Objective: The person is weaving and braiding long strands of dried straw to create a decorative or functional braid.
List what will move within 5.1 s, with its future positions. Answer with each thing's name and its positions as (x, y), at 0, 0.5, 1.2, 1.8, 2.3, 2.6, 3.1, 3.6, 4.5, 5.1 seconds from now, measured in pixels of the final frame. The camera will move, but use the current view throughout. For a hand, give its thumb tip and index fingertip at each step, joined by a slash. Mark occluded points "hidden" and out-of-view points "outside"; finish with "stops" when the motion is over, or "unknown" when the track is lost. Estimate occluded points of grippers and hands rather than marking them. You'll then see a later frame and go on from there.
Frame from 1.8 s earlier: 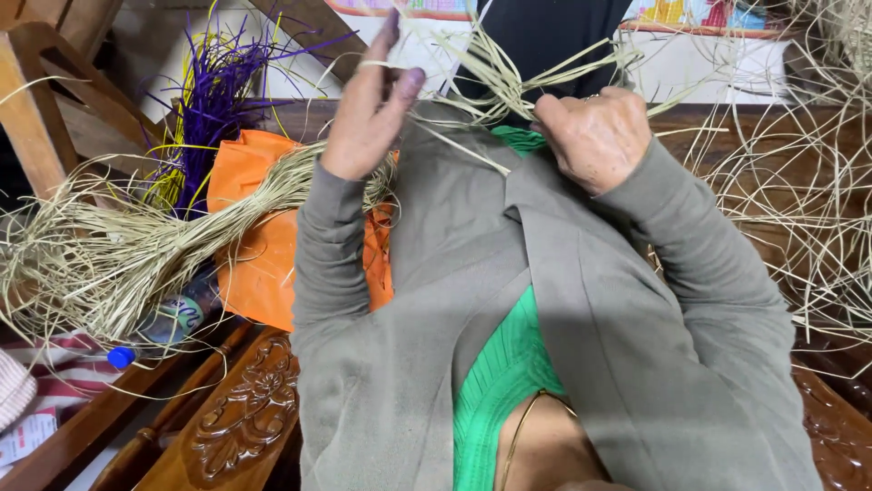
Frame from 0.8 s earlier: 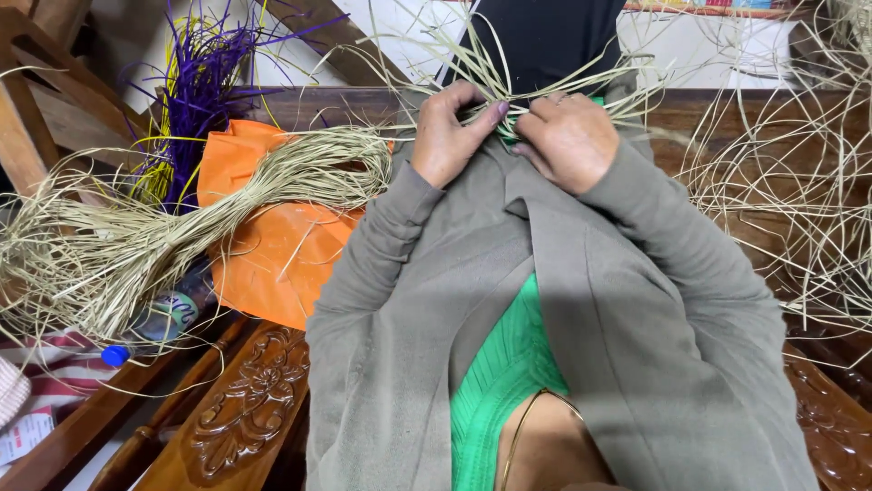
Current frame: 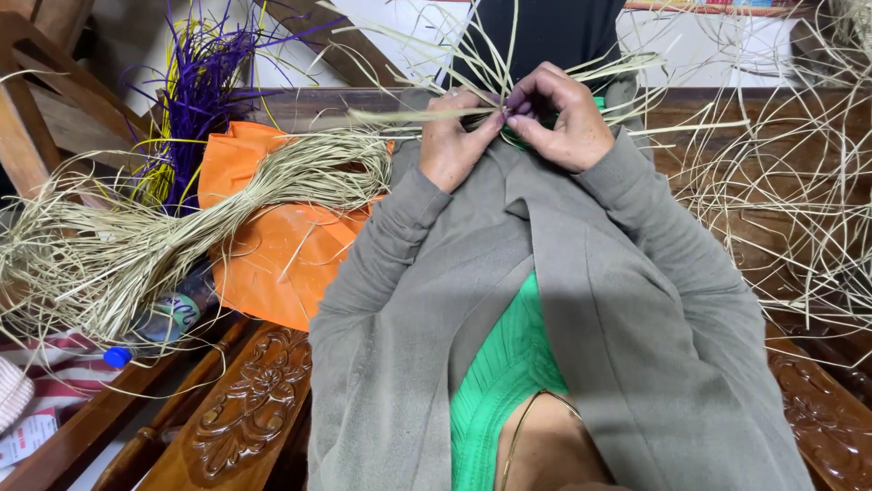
left hand: (504, 111)/(504, 108) (502, 106)/(493, 109) (500, 112)/(499, 122) (496, 108)/(494, 120) (490, 119)/(462, 137) (486, 119)/(479, 130) (494, 124)/(494, 124) (492, 101)/(499, 102) (502, 108)/(499, 117) (503, 110)/(499, 115)
right hand: (512, 118)/(512, 108) (567, 53)/(566, 54) (473, 183)/(448, 175) (512, 105)/(515, 82) (508, 118)/(512, 103) (508, 118)/(513, 105) (495, 105)/(497, 98) (515, 127)/(515, 127) (515, 138)/(513, 148) (525, 119)/(529, 119)

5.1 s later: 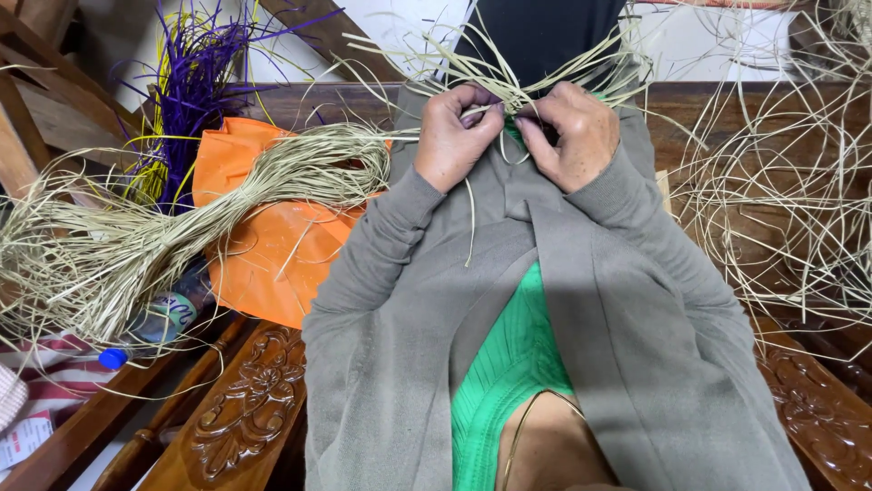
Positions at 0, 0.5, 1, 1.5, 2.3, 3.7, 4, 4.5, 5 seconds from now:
left hand: (499, 108)/(495, 113) (501, 106)/(503, 110) (504, 105)/(508, 105) (510, 113)/(505, 119) (485, 89)/(491, 86) (497, 102)/(504, 101) (511, 110)/(503, 112) (503, 112)/(501, 103) (496, 98)/(497, 97)
right hand: (521, 118)/(526, 117) (521, 119)/(522, 115) (513, 115)/(522, 126) (530, 86)/(525, 80) (512, 109)/(521, 98) (509, 99)/(524, 95) (524, 93)/(527, 80) (505, 81)/(508, 76) (547, 58)/(538, 59)

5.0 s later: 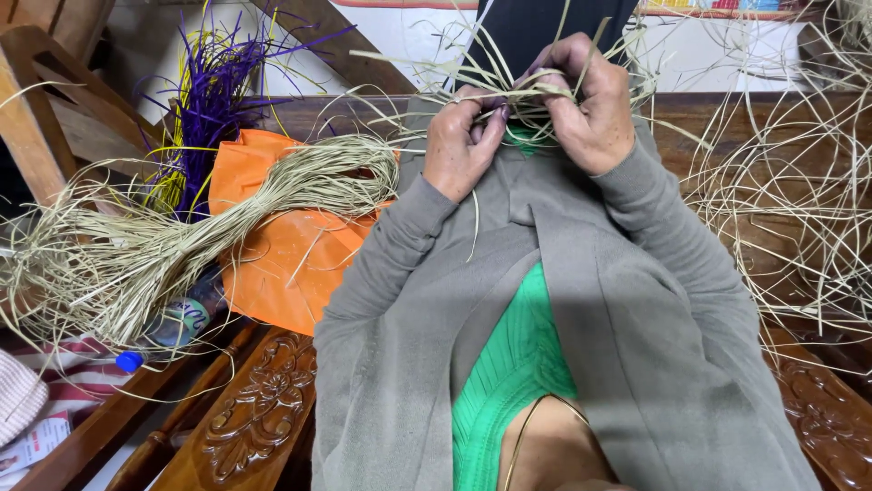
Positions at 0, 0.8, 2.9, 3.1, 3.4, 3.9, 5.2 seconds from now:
partly woven bunch of straw strands: (512, 100) (510, 105) (514, 99) (519, 97) (523, 93) (525, 105) (516, 123)
left hand: (501, 110)/(502, 109) (500, 108)/(498, 111) (505, 100)/(501, 107) (512, 95)/(506, 104) (510, 105)/(507, 100) (516, 113)/(514, 105) (196, 51)/(66, 14)
right hand: (549, 71)/(541, 73) (526, 118)/(541, 106) unknown

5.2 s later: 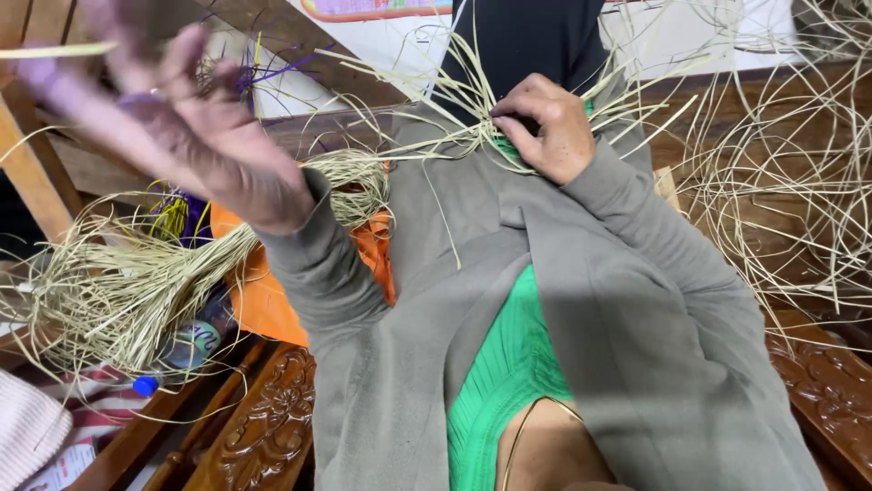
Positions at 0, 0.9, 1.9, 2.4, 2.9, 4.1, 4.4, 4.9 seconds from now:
left hand: (144, 94)/(32, 68) (468, 133)/(467, 139) (483, 122)/(486, 119) (481, 122)/(483, 120) (482, 125)/(485, 122) (486, 126)/(487, 128) (483, 125)/(484, 127) (484, 126)/(491, 123)
right hand: (496, 116)/(492, 114) (482, 149)/(511, 127) (494, 124)/(507, 128) (717, 76)/(638, 114) (502, 115)/(486, 110) (554, 130)/(553, 16) (487, 122)/(487, 122) (493, 122)/(491, 120)

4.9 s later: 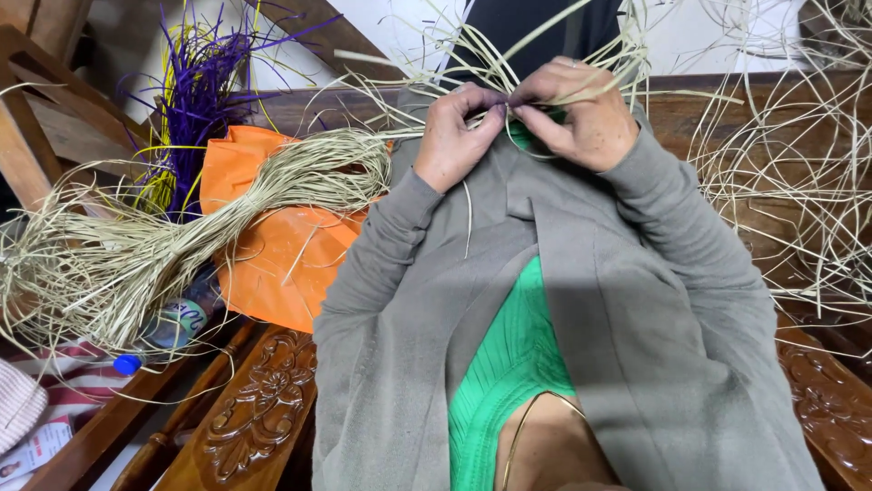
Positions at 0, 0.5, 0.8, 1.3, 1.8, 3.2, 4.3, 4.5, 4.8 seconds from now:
partly woven bunch of straw strands: (508, 102) (511, 105) (516, 107) (506, 109) (520, 106) (509, 114) (512, 124) stops
left hand: (501, 109)/(509, 106) (502, 109)/(513, 103) (509, 109)/(513, 108) (503, 112)/(504, 114) (514, 114)/(514, 111) (505, 117)/(503, 116) (503, 128)/(502, 128) (504, 123)/(501, 124) (503, 121)/(506, 118)
right hand: (515, 105)/(513, 103) (515, 126)/(512, 120) (528, 117)/(519, 113) (514, 105)/(513, 103) (521, 102)/(525, 99) (517, 109)/(522, 105) (522, 119)/(526, 116) (518, 105)/(525, 109) (521, 124)/(531, 123)

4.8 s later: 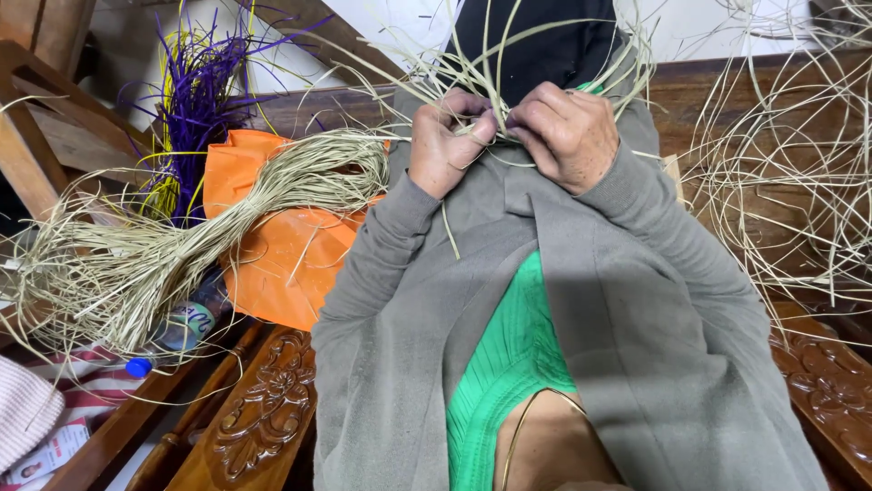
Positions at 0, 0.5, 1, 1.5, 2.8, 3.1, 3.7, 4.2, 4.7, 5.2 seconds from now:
partly woven bunch of straw strands: (499, 117) (491, 101) (509, 73) (518, 85) (505, 96) (509, 105) (500, 92) (494, 100) stops
left hand: (493, 116)/(496, 113) (497, 121)/(487, 118) (496, 58)/(490, 73) (508, 75)/(499, 92) (503, 131)/(484, 100) (375, 21)/(379, 10) (468, 138)/(452, 95) (476, 114)/(481, 105) stops
right hand: (510, 120)/(520, 118) (482, 186)/(479, 113) (623, 93)/(637, 77) (639, 152)/(694, 60) (543, 106)/(532, 87) (559, 102)/(546, 97) (532, 79)/(530, 86) (510, 90)/(511, 89) stops

